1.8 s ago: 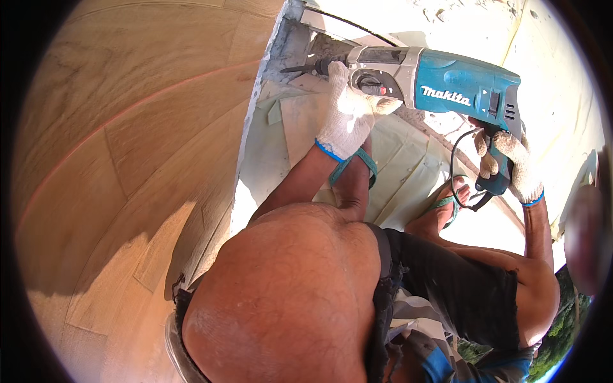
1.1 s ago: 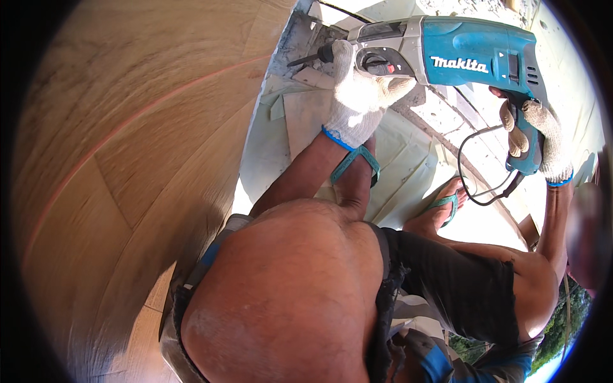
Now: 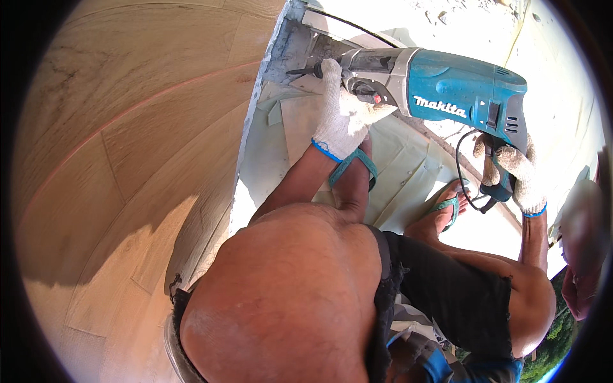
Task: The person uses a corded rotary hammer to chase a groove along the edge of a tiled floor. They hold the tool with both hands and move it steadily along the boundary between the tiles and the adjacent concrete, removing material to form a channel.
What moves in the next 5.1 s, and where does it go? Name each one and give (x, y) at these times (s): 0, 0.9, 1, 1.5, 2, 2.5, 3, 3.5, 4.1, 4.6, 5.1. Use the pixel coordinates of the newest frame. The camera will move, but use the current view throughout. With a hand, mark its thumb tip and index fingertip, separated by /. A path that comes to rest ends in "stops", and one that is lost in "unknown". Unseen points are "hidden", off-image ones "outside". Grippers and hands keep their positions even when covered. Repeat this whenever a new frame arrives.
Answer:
teal Makita corded rotary hammer: (431, 85) (406, 46) (410, 47) (446, 96) (445, 88) (435, 86) (445, 96) (437, 108) (438, 100) (384, 93) (406, 106)
left hand: (323, 62)/(360, 66) (297, 59)/(354, 38) (300, 60)/(357, 41) (343, 72)/(372, 77) (346, 66)/(379, 71) (333, 63)/(373, 65) (359, 70)/(381, 70) (354, 70)/(379, 74) (343, 68)/(376, 67) (286, 82)/(336, 70) (297, 78)/(351, 66)
right hand: (501, 148)/(485, 133) (502, 121)/(509, 90) (500, 126)/(508, 94) (505, 170)/(490, 156) (511, 152)/(491, 135) (499, 155)/(484, 142) (501, 151)/(477, 137) (487, 164)/(464, 149) (496, 165)/(477, 145) (453, 166)/(450, 152) (461, 193)/(458, 175)

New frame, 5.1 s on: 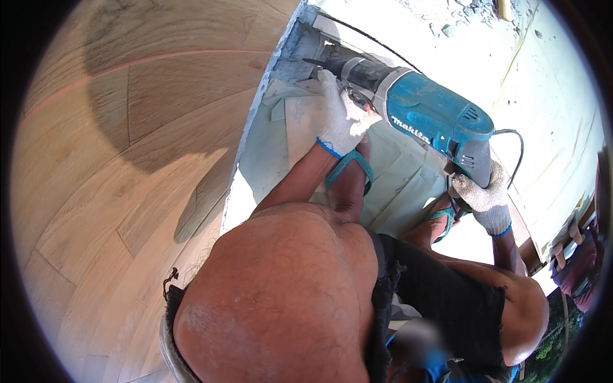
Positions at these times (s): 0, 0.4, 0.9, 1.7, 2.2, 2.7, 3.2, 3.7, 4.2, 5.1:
teal Makita corded rotary hammer: (412, 103) (393, 81) (387, 99) (398, 80) (390, 98) (378, 93) (392, 96) (372, 84) (383, 88) (378, 95)
left hand: (318, 69)/(365, 63) (299, 58)/(345, 49) (332, 74)/(351, 68) (324, 54)/(353, 45) (327, 71)/(352, 63) (322, 75)/(339, 68) (316, 75)/(340, 66) (313, 65)/(340, 55) (328, 68)/(350, 60) (318, 68)/(338, 60)
right hand: (455, 181)/(452, 166) (441, 154)/(443, 146) (437, 180)/(436, 154) (439, 154)/(440, 146) (439, 184)/(437, 159) (428, 170)/(427, 144) (441, 178)/(433, 158) (425, 161)/(424, 140) (440, 174)/(436, 143) (440, 173)/(435, 148)

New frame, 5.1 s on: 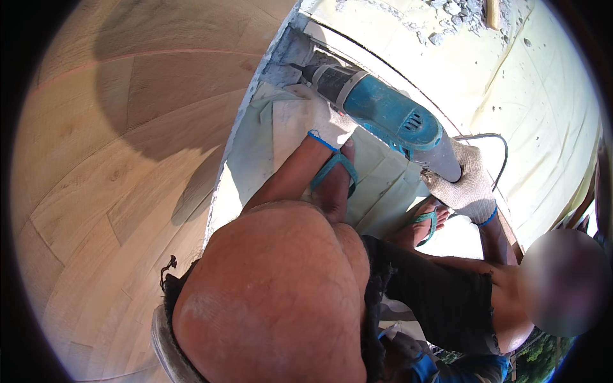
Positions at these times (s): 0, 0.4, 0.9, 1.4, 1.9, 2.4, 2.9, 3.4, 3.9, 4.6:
teal Makita corded rotary hammer: (375, 105) (369, 106) (379, 104) (382, 100) (383, 90) (381, 89) (398, 109) (372, 96) (397, 117) (375, 99)
left hand: (323, 78)/(342, 72) (321, 84)/(341, 82) (324, 79)/(343, 72) (319, 73)/(346, 67) (322, 69)/(340, 62) (324, 66)/(344, 58) (325, 67)/(353, 63) (318, 64)/(336, 60) (328, 68)/(355, 65) (316, 61)/(335, 56)
right hand: (429, 178)/(425, 155) (420, 178)/(418, 154) (421, 181)/(420, 156) (424, 174)/(423, 157) (421, 161)/(419, 149) (418, 153)/(416, 150) (426, 198)/(423, 179) (407, 168)/(409, 147) (422, 205)/(422, 184) (405, 181)/(409, 157)

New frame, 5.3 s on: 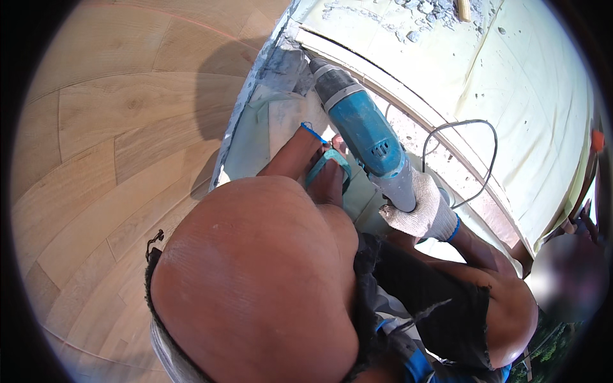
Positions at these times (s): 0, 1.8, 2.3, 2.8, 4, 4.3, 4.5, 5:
teal Makita corded rotary hammer: (359, 124) (362, 115) (382, 134) (362, 131) (360, 130) (352, 132) (343, 136) (340, 115)
left hand: (320, 83)/(337, 82) (313, 80)/(328, 79) (322, 78)/(343, 78) (312, 78)/(335, 75) (336, 97)/(342, 83) (339, 94)/(347, 83) (337, 92)/(344, 85) (313, 81)/(322, 73)
right hand: (387, 213)/(387, 192) (392, 195)/(388, 177) (408, 221)/(404, 198) (394, 210)/(392, 183) (390, 214)/(388, 185) (385, 215)/(381, 183) (377, 213)/(375, 182) (375, 187)/(374, 158)

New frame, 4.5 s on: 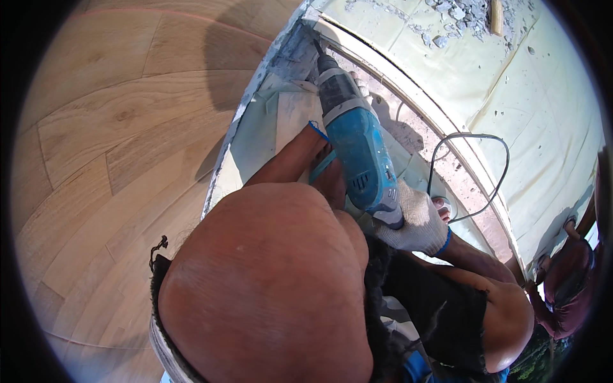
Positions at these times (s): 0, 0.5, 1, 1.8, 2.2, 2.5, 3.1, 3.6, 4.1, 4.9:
teal Makita corded rotary hammer: (352, 137) (351, 115) (381, 126) (375, 141) (365, 134) (365, 129) (377, 105) (378, 135) (380, 142) (384, 131)
left hand: (351, 88)/(359, 81) (327, 74)/(337, 66) (334, 76)/(353, 78) (354, 78)/(361, 81) (349, 79)/(360, 80) (352, 83)/(366, 83) (331, 67)/(347, 65) (339, 80)/(359, 76) (347, 82)/(365, 78) (336, 73)/(361, 69)
right hand: (377, 226)/(379, 193) (379, 199)/(382, 169) (397, 215)/(403, 186) (400, 224)/(404, 186) (394, 211)/(399, 174) (397, 202)/(402, 166) (413, 178)/(414, 147) (404, 218)/(409, 183) (406, 212)/(411, 189) (409, 196)/(413, 177)

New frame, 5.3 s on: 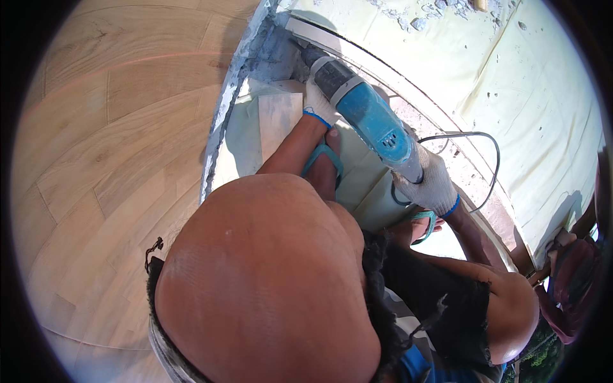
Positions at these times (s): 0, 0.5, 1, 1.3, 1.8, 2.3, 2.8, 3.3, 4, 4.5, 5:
teal Makita corded rotary hammer: (365, 111) (383, 144) (376, 145) (371, 144) (363, 141) (357, 128) (355, 120) (368, 135) (371, 132) (371, 125) (370, 125)
left hand: (317, 68)/(336, 63) (321, 73)/(356, 72) (315, 68)/(346, 71) (312, 68)/(341, 67) (312, 66)/(339, 66) (295, 63)/(335, 60) (294, 64)/(328, 56) (300, 65)/(341, 64) (298, 65)/(344, 64) (299, 63)/(339, 61) (295, 63)/(337, 60)
right hand: (399, 178)/(398, 150) (415, 202)/(415, 165) (408, 204)/(409, 170) (408, 205)/(407, 173) (406, 207)/(400, 175) (397, 194)/(394, 162) (404, 182)/(400, 149) (411, 199)/(410, 167) (412, 191)/(408, 161) (411, 184)/(408, 151) (411, 188)/(409, 153)

